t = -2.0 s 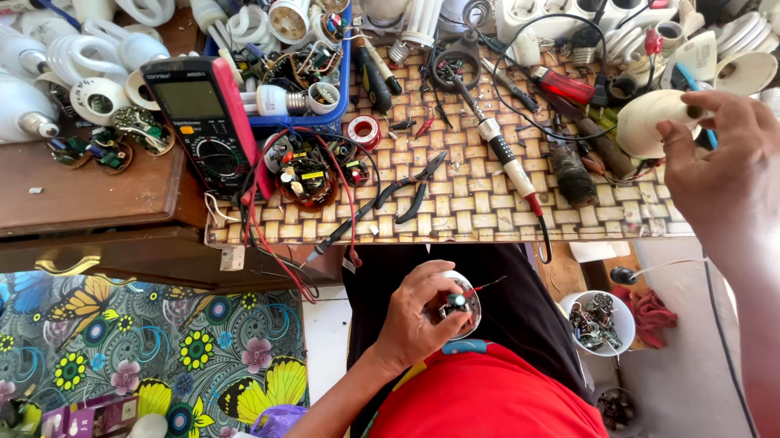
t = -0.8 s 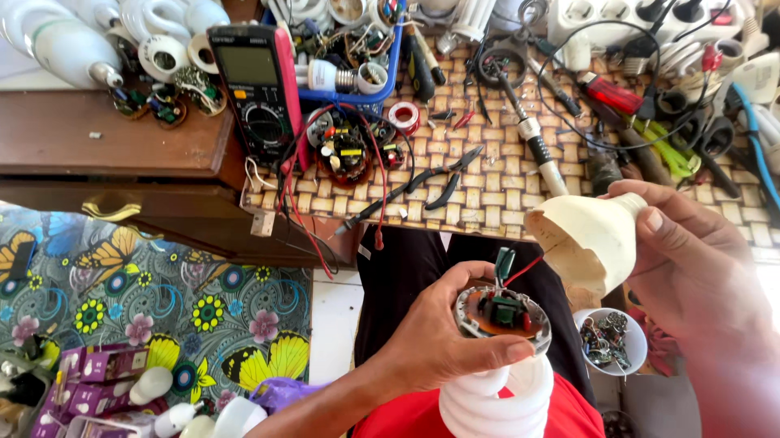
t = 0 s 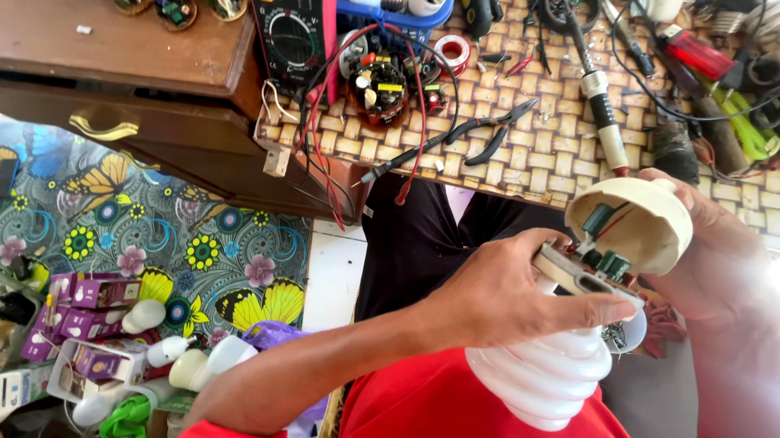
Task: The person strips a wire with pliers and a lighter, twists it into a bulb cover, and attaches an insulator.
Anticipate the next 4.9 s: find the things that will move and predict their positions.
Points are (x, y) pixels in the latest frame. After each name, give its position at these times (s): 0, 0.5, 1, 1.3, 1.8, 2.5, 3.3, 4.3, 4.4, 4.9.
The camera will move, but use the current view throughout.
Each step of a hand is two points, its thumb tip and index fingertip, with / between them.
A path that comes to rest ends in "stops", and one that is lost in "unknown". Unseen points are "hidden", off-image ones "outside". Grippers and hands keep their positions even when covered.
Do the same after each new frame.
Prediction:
cream plastic bulb cover: (634, 223) (619, 224) (617, 223) (608, 233) (590, 256) (578, 279) (583, 303) (586, 306) (585, 304) (588, 318)
white spiral bulb with circuit board: (551, 341) (523, 329) (506, 321) (502, 325) (514, 338) (538, 352) (515, 291) (525, 291) (522, 291) (522, 310)
left hand: (624, 306)/(584, 257) (588, 278)/(576, 287) (570, 273)/(562, 286) (563, 283)/(559, 282) (573, 308)/(575, 287) (586, 344)/(585, 294) (573, 365)/(576, 245) (572, 352)/(577, 245) (573, 353)/(574, 244) (578, 373)/(573, 261)
right hand: (674, 186)/(642, 181) (657, 194)/(623, 179) (655, 189)/(627, 174) (652, 201)/(623, 176) (646, 223)/(623, 176) (635, 250)/(602, 223) (581, 374)/(583, 273) (594, 367)/(597, 295) (594, 371)/(599, 294) (598, 391)/(601, 303)

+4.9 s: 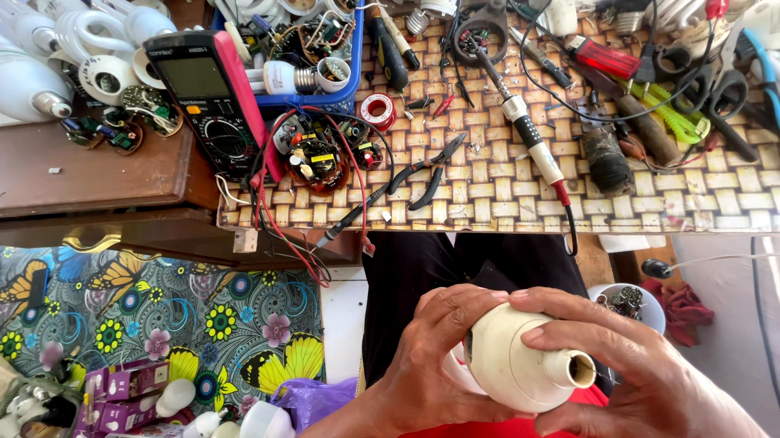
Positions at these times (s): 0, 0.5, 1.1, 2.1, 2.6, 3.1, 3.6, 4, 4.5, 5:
cream plastic bulb cover: (524, 358) (511, 347) (495, 328) (498, 335) (500, 326) (494, 314) (535, 313) (539, 300) (538, 294) (540, 281)
white spiral bulb with circuit board: (461, 360) (449, 348) (449, 338) (446, 340) (446, 332) (429, 299) (470, 350) (482, 347) (474, 340) (482, 338)
left hand: (526, 418)/(499, 303) (510, 398)/(481, 301) (508, 387)/(476, 290) (511, 389)/(471, 293) (512, 369)/(467, 287) (505, 349)/(463, 278) (532, 375)/(493, 276) (519, 391)/(489, 271) (512, 360)/(493, 268) (503, 381)/(483, 256)
right hand: (549, 433)/(530, 342) (542, 405)/(530, 315) (511, 374)/(511, 307) (564, 335)/(547, 326) (568, 347)/(565, 334) (560, 362)/(546, 330) (546, 368)/(525, 267) (554, 344)/(533, 278) (555, 342)/(527, 249) (556, 323)/(527, 244)

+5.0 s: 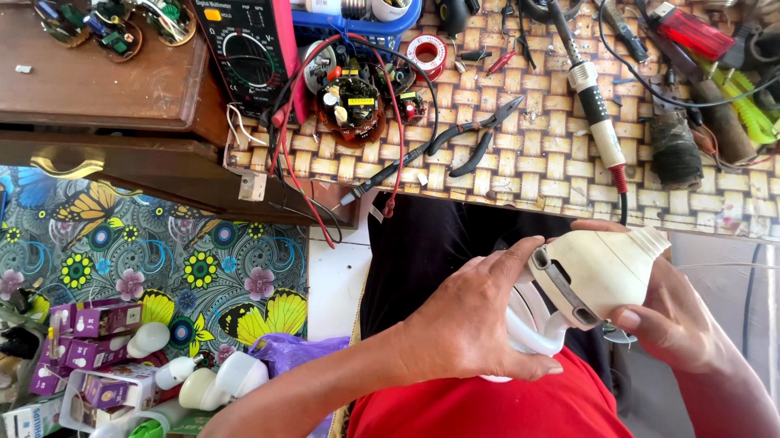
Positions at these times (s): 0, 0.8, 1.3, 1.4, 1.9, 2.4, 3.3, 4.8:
cream plastic bulb cover: (602, 270) (621, 278) (622, 289) (621, 292) (592, 275) (580, 268) (568, 260) (587, 242)
white spiral bulb with circuit board: (531, 324) (545, 344) (541, 368) (535, 372) (518, 360) (523, 361) (521, 364) (568, 369)
left hand: (556, 372)/(539, 235) (583, 394)/(576, 250) (566, 393)/(577, 280) (553, 392)/(577, 291) (526, 334)/(532, 273) (511, 293)/(541, 313) (572, 313)/(559, 297) (586, 269)/(605, 310)
right hand: (616, 317)/(579, 227) (656, 325)/(592, 228) (662, 338)/(600, 230) (662, 342)/(591, 238) (624, 314)/(566, 240) (595, 301)/(559, 265) (603, 273)/(557, 269) (625, 226)/(554, 249)

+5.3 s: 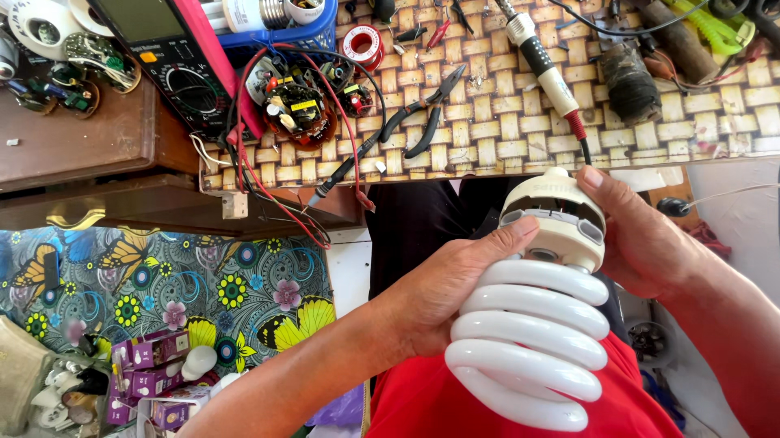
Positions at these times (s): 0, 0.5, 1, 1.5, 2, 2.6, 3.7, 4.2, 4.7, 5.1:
cream plastic bulb cover: (552, 198) (554, 201) (551, 230) (558, 251) (547, 262) (545, 294) (488, 291) (480, 305) (473, 300) (470, 294)
white spiral bulb with circuit board: (531, 328) (527, 336) (516, 356) (512, 373) (504, 384) (491, 398) (472, 388) (480, 391) (407, 320) (367, 281)
left hand: (530, 221)/(560, 263) (534, 230)/(564, 266) (530, 281)/(538, 277) (536, 330)/(550, 273) (518, 341)/(509, 211) (504, 348)/(522, 260) (456, 337)/(489, 225) (500, 385)/(497, 254) (503, 361)/(499, 259) (493, 349)/(504, 257)
right hand: (586, 173)/(529, 208) (592, 185)/(537, 213) (584, 235)/(547, 243) (580, 280)/(549, 249) (577, 301)/(552, 260) (535, 382)/(554, 264) (510, 359)/(517, 275) (517, 334)/(520, 316) (563, 285)/(537, 257) (534, 296)/(507, 277)

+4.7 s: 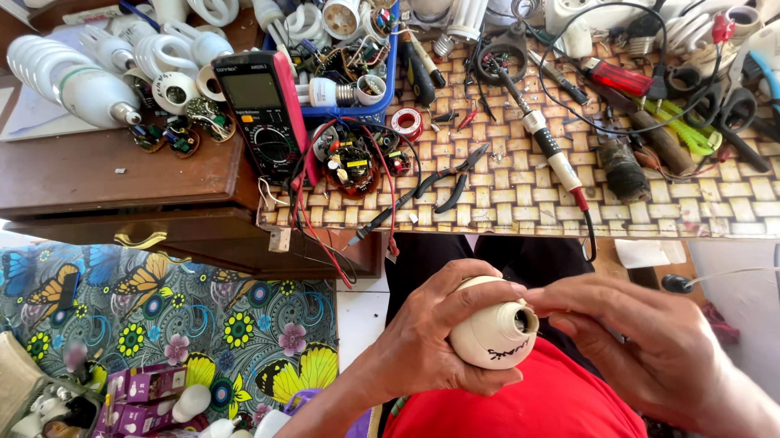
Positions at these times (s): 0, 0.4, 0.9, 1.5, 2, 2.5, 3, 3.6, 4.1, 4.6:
cream plastic bulb cover: (494, 326) (490, 324) (490, 321) (492, 315) (494, 323) (497, 322) (504, 336) (508, 325) (475, 287) (474, 307)
white spiral bulb with circuit board: (439, 337) (404, 306) (401, 306) (403, 299) (407, 296) (425, 290) (441, 293) (462, 326) (485, 362) (483, 377)
left hand: (516, 382)/(516, 293) (508, 376)/(519, 293) (516, 374)/(516, 287) (528, 354)/(511, 283) (523, 360)/(513, 298) (524, 368)/(522, 298) (527, 380)/(518, 302) (526, 378)/(543, 305) (474, 331)/(488, 260) (453, 352)/(509, 265)
right hand: (566, 319)/(546, 295) (543, 327)/(522, 310) (542, 307)/(541, 309) (551, 312)/(547, 306) (555, 315)/(542, 319) (549, 315)/(545, 319) (544, 327)/(549, 339) (518, 319)/(538, 317) (524, 259)/(521, 269) (529, 275)/(523, 278)

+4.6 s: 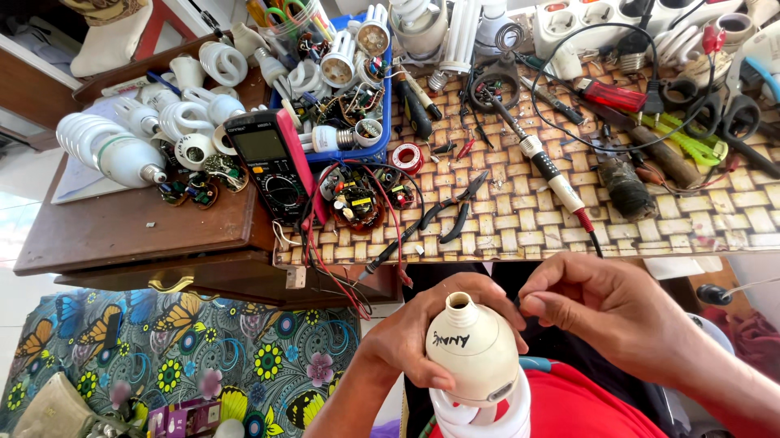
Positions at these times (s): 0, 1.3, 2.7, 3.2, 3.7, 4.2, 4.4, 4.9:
cream plastic bulb cover: (470, 343) (485, 326) (485, 291) (456, 302) (474, 300) (479, 294) stops
white spiral bulb with circuit board: (483, 415) (496, 407) (451, 268) (435, 277) (464, 274) (497, 276) stops
left hand: (451, 391)/(504, 298) (464, 339)/(494, 296) (520, 313)/(475, 263) (490, 318)/(440, 278) (508, 320)/(464, 276) (465, 230)/(463, 210) (493, 184)/(488, 178) (496, 174)/(494, 170)
right hand: (530, 304)/(526, 307) (499, 387)/(500, 295) (532, 238)/(530, 218) (507, 227)/(505, 211) (532, 210)/(536, 199) (538, 174)/(553, 148) (534, 180)/(538, 153) (531, 179)/(537, 147)

